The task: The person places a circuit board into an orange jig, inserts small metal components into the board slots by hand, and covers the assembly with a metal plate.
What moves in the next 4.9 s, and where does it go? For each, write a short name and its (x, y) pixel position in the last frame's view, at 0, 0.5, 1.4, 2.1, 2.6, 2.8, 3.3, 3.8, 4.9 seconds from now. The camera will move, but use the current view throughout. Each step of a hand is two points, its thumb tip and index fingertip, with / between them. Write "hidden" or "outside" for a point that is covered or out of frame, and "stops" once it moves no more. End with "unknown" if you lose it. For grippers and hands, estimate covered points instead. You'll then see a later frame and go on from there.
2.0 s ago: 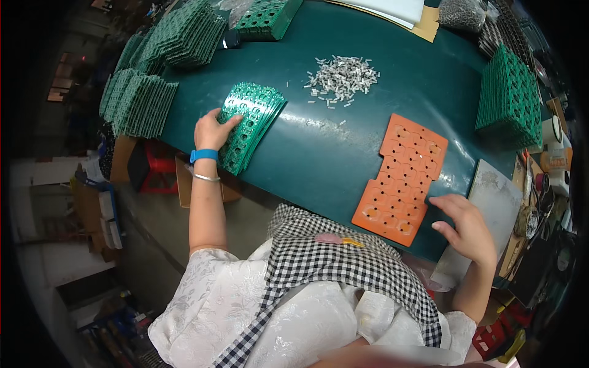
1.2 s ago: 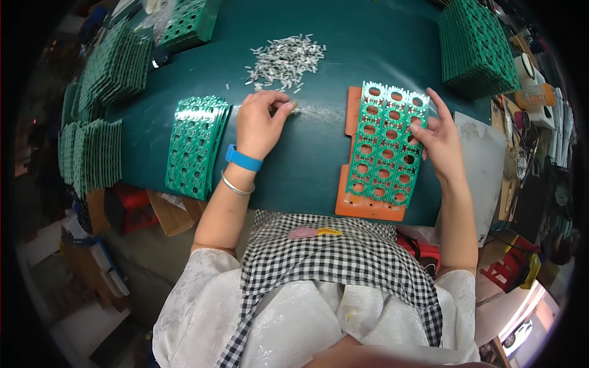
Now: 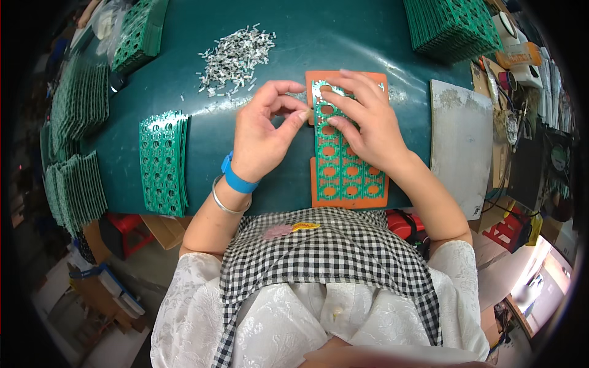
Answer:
small metal component: (309, 111) (335, 118) (326, 85) hidden hidden hidden hidden hidden hidden
small metal component: hidden hidden (268, 85) (315, 104) (336, 93) (334, 99) hidden hidden hidden
small metal component: hidden hidden hidden hidden hidden hidden (280, 90) (316, 115) (336, 122)
left hand: (306, 112)/(301, 89) (307, 123)/(305, 111) (261, 87)/(257, 87) (308, 105)/(313, 100) (260, 89)/(255, 89) (258, 86)/(252, 85) (274, 93)/(274, 86) (313, 116)/(308, 95) (268, 107)/(264, 104)
right hand: (335, 118)/(329, 93) (342, 117)/(346, 112) (334, 84)/(340, 81) (317, 99)/(323, 95) (342, 91)/(347, 87) (340, 97)/(344, 92) (336, 99)/(339, 94) (322, 117)/(328, 111) (346, 122)/(350, 117)

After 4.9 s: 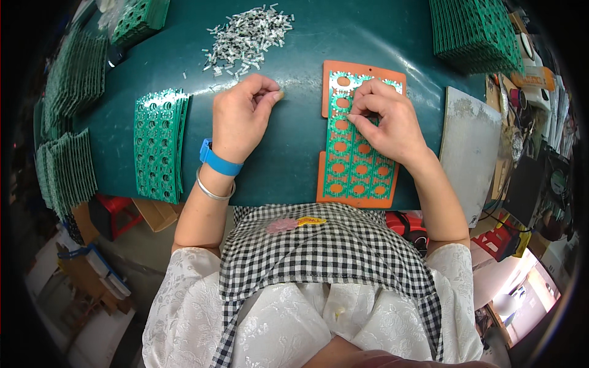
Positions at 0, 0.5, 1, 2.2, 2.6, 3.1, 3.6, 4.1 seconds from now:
small metal component: (283, 93) (316, 109) (355, 128) hidden hidden hidden hidden hidden
small metal component: hidden hidden hidden hidden hidden (318, 103) (347, 123) (347, 154)
left hand: (278, 93)/(274, 89) (306, 110)/(310, 91) (245, 77)/(241, 74) (247, 78)/(243, 73) (252, 80)/(244, 79) (311, 101)/(318, 97) (332, 120)/(334, 112) (266, 54)/(254, 55)
right hand: (358, 117)/(363, 112) (347, 121)/(352, 112) (358, 128)/(366, 125) (346, 140)/(351, 130) (347, 137)/(352, 131) (336, 132)/(342, 125) (352, 125)/(359, 125) (357, 155)/(360, 154)

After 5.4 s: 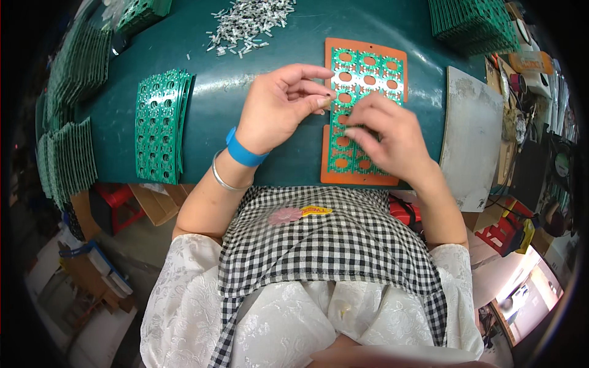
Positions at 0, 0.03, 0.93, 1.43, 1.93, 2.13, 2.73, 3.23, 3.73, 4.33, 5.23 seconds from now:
small metal component: (329, 96) (331, 99) (348, 155) (342, 157) (346, 154) (347, 154) (344, 154) hidden hidden hidden hidden
small metal component: hidden hidden (329, 95) (328, 94) (328, 98) (328, 98) (331, 101) (345, 111) (380, 70) (369, 54) (362, 58)
left hand: (323, 96)/(326, 72) (326, 99)/(330, 73) (321, 94)/(326, 93) (323, 97)/(325, 91) (324, 99)/(325, 93) (323, 99)/(324, 94) (325, 102)/(326, 96) (337, 107)/(341, 100) (270, 54)/(266, 47) (269, 45)/(264, 44) (311, 76)/(315, 73)
right hand: (354, 132)/(352, 124) (354, 128)/(353, 118) (355, 157)/(358, 154) (349, 159)/(352, 156) (355, 156)/(356, 153) (355, 156)/(357, 153) (353, 156)/(354, 152) (354, 133)/(357, 119) (384, 72)/(390, 70) (375, 55)/(381, 54) (367, 55)/(373, 51)

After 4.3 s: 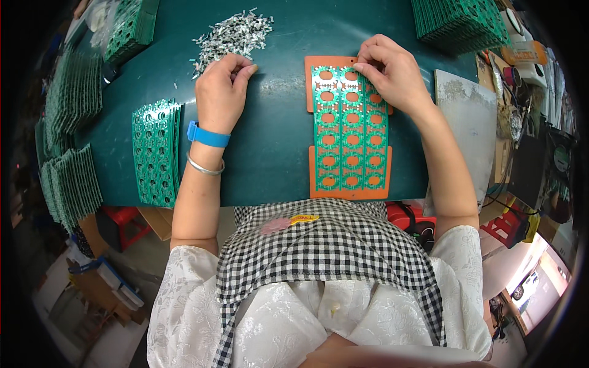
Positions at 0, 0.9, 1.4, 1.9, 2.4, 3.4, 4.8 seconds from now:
small metal component: hidden (303, 96) (330, 110) (359, 85) (354, 85) hidden hidden
left hand: (252, 66)/(247, 65) (295, 95)/(299, 91) (323, 108)/(330, 104) (315, 108)/(322, 96) (315, 112)/(320, 102) (319, 124)/(324, 117) (322, 123)/(325, 117)
right hand: (359, 65)/(366, 64) (351, 66)/(357, 62) (339, 111)/(337, 102) (367, 83)/(371, 80) (360, 85)/(364, 80) (366, 104)/(370, 99) (360, 103)/(364, 96)

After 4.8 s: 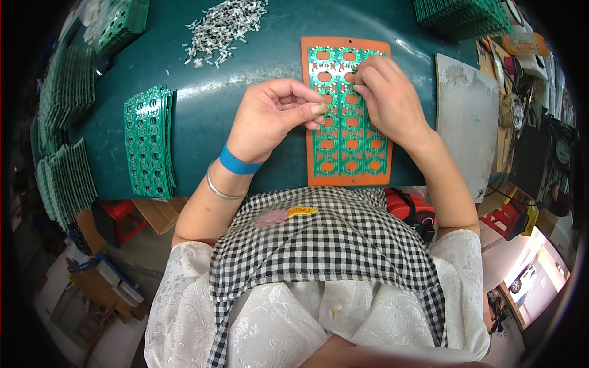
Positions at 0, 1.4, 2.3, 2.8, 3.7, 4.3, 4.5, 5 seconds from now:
small metal component: hidden hidden (303, 90) (315, 99) (342, 133) (358, 137) stops
left hand: (320, 105)/(322, 99) (231, 53)/(227, 53) (298, 91)/(301, 83) (310, 103)/(315, 93) (336, 129)/(340, 107) (247, 48)/(239, 46) (246, 49)/(238, 48) (255, 52)/(250, 50)
right hand: (359, 86)/(363, 79) (365, 113)/(372, 109) (364, 110)/(365, 104) (363, 111)/(365, 104) (351, 134)/(352, 123) (365, 135)/(370, 133) stops

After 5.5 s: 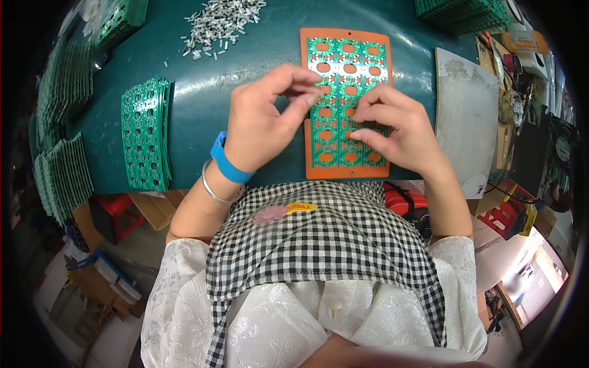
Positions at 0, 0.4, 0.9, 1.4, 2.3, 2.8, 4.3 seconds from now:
small metal component: (321, 92) (348, 119) (360, 141) (357, 148) hidden hidden hidden
left hand: (313, 94)/(314, 79) (333, 113)/(336, 100) (225, 50)/(216, 51) (233, 50)/(224, 50) (245, 46)/(244, 38) (263, 52)/(263, 44) (271, 57)/(273, 49)
right hand: (358, 134)/(362, 122) (359, 120)/(364, 115) (369, 142)/(374, 140) (366, 148)/(369, 145) stops

